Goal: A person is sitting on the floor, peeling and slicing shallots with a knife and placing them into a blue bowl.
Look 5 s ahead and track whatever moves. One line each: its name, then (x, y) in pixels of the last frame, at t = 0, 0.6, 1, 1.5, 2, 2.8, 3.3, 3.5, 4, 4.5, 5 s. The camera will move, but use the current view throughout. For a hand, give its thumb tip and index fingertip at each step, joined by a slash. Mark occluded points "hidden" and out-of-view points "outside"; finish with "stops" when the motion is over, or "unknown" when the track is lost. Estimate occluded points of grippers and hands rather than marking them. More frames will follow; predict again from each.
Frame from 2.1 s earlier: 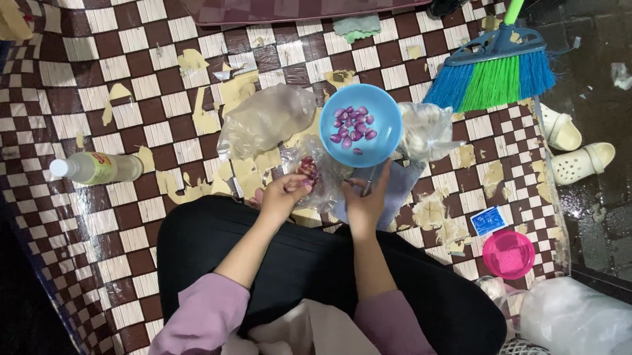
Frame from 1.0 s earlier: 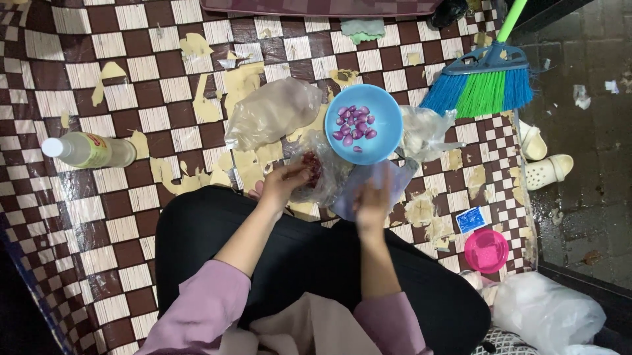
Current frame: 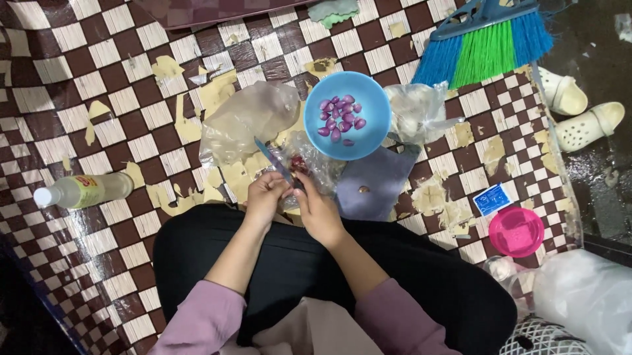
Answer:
small kitchen knife: (279, 166) (299, 168) (311, 168) (311, 168) (299, 169) (333, 161) (330, 167) (318, 166) (288, 163) (300, 167) (304, 166)
purple shallot: (287, 184) (300, 182) (302, 179) (287, 171) (287, 175) (289, 172) (284, 173) (286, 174) (290, 178) (295, 180) (301, 179)
left hand: (286, 183)/(285, 177) (300, 185)/(297, 176) (298, 179)/(296, 169) (287, 177)/(283, 162) (287, 176)/(283, 165) (286, 172)/(285, 166) (285, 173)/(282, 167) (291, 175)/(285, 167) (297, 182)/(291, 171) (302, 185)/(294, 178) (305, 184)/(301, 170)
right hand: (298, 192)/(297, 174) (311, 184)/(305, 178) (323, 177)/(310, 177) (320, 177)/(313, 176) (310, 183)/(306, 174) (339, 173)/(350, 156) (329, 174)/(343, 150) (316, 178)/(318, 159) (303, 186)/(299, 174) (311, 183)/(304, 178) (318, 179)/(306, 176)

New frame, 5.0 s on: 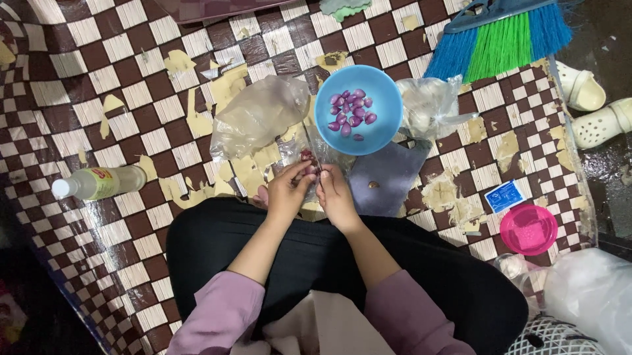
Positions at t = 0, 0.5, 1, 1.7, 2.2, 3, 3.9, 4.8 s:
small kitchen knife: (315, 159) (310, 160) (306, 161) (290, 162) (294, 159) (289, 163) (306, 164) (294, 157)
purple shallot: (311, 173) (291, 159) (285, 159) (296, 164) (297, 167) (301, 163) (301, 164) (298, 170)
left hand: (315, 178)/(312, 163) (289, 163)/(284, 148) (275, 157)/(284, 156) (293, 165)/(296, 158) (291, 164)/(292, 161) (298, 170)/(298, 162) stops
right hand: (329, 172)/(316, 170) (321, 173)/(324, 167) (316, 178)/(321, 167) (310, 186)/(306, 163) (312, 184)/(306, 162) (311, 186)/(308, 159) (317, 181)/(308, 161) (312, 184)/(306, 161)

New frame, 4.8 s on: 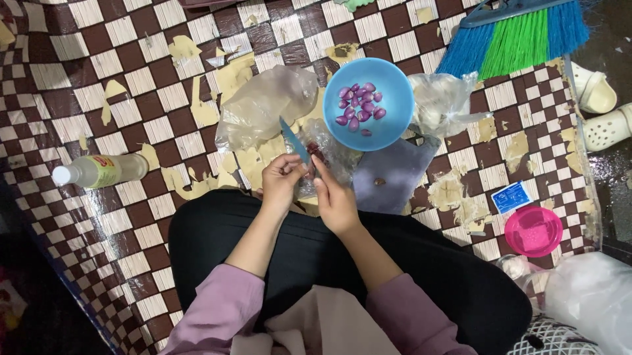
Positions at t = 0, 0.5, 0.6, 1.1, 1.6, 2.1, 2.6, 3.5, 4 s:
small kitchen knife: (301, 151) (296, 156) (295, 155) (298, 153) (312, 157) (297, 155) (318, 158) (306, 153) (320, 161)
right hand: (319, 179)/(314, 155) (316, 180)/(314, 150) (316, 182)/(313, 151) (315, 182)/(311, 156) (324, 180)/(317, 158) (315, 182)/(311, 154) (334, 175)/(322, 160) (324, 181)/(317, 162) (331, 178)/(324, 160)

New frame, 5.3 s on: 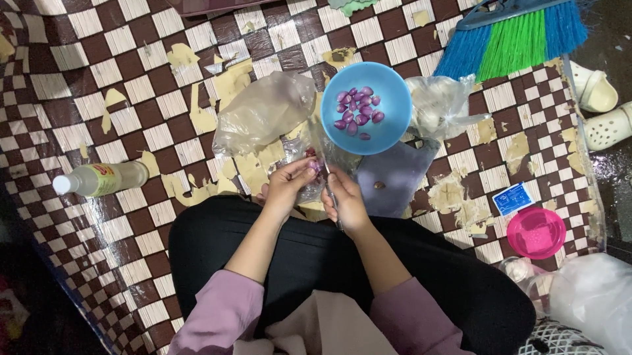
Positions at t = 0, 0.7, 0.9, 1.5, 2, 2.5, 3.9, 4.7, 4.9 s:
small kitchen knife: (323, 164) (305, 156) (308, 156) (322, 161) (318, 158) (322, 159) (321, 160) (305, 157) (317, 161)
right hand: (334, 176)/(324, 165) (323, 184)/(317, 163) (324, 181)/(316, 161) (334, 176)/(324, 163) (332, 175)/(322, 164) (336, 173)/(328, 161) (335, 175)/(324, 163) (320, 181)/(313, 159) (330, 177)/(318, 163)

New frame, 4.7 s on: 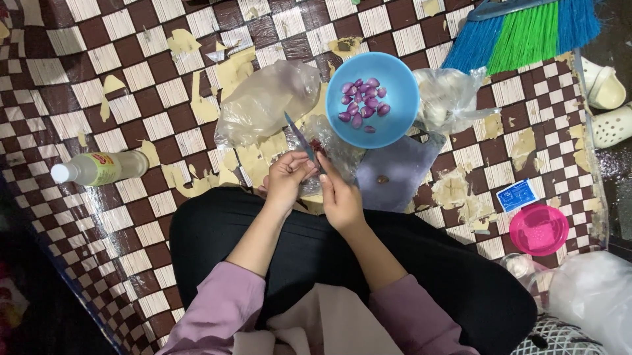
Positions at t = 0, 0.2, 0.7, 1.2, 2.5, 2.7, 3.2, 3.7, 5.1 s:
small kitchen knife: (309, 151) (321, 155) (327, 155) (327, 156) (315, 154) (310, 152) (323, 158) (314, 152) (307, 154)
right hand: (324, 177)/(317, 153) (334, 172)/(322, 157) (341, 168)/(327, 163) (338, 168)/(328, 156) (326, 176)/(320, 154) (325, 175)/(319, 152) (337, 173)/(323, 161) (326, 177)/(320, 154) (324, 179)/(323, 154)

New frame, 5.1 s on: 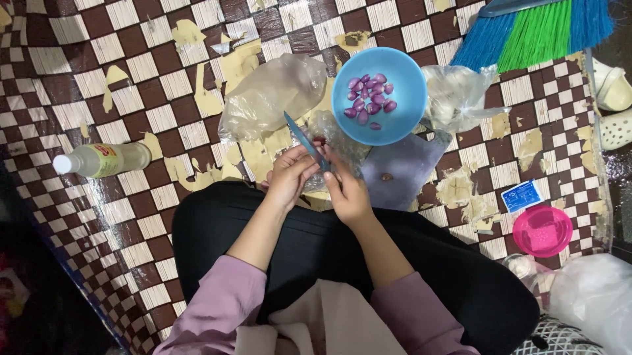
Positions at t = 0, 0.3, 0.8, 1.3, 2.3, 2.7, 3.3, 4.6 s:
small kitchen knife: (311, 148) (314, 145) (326, 151) (332, 153) (313, 146) (320, 150) (330, 153) (324, 153)
right hand: (328, 174)/(328, 148) (329, 171)/(323, 146) (338, 168)/(328, 153) (342, 166)/(332, 153) (327, 172)/(326, 147) (333, 170)/(326, 153) (343, 164)/(334, 151) (336, 169)/(326, 154)

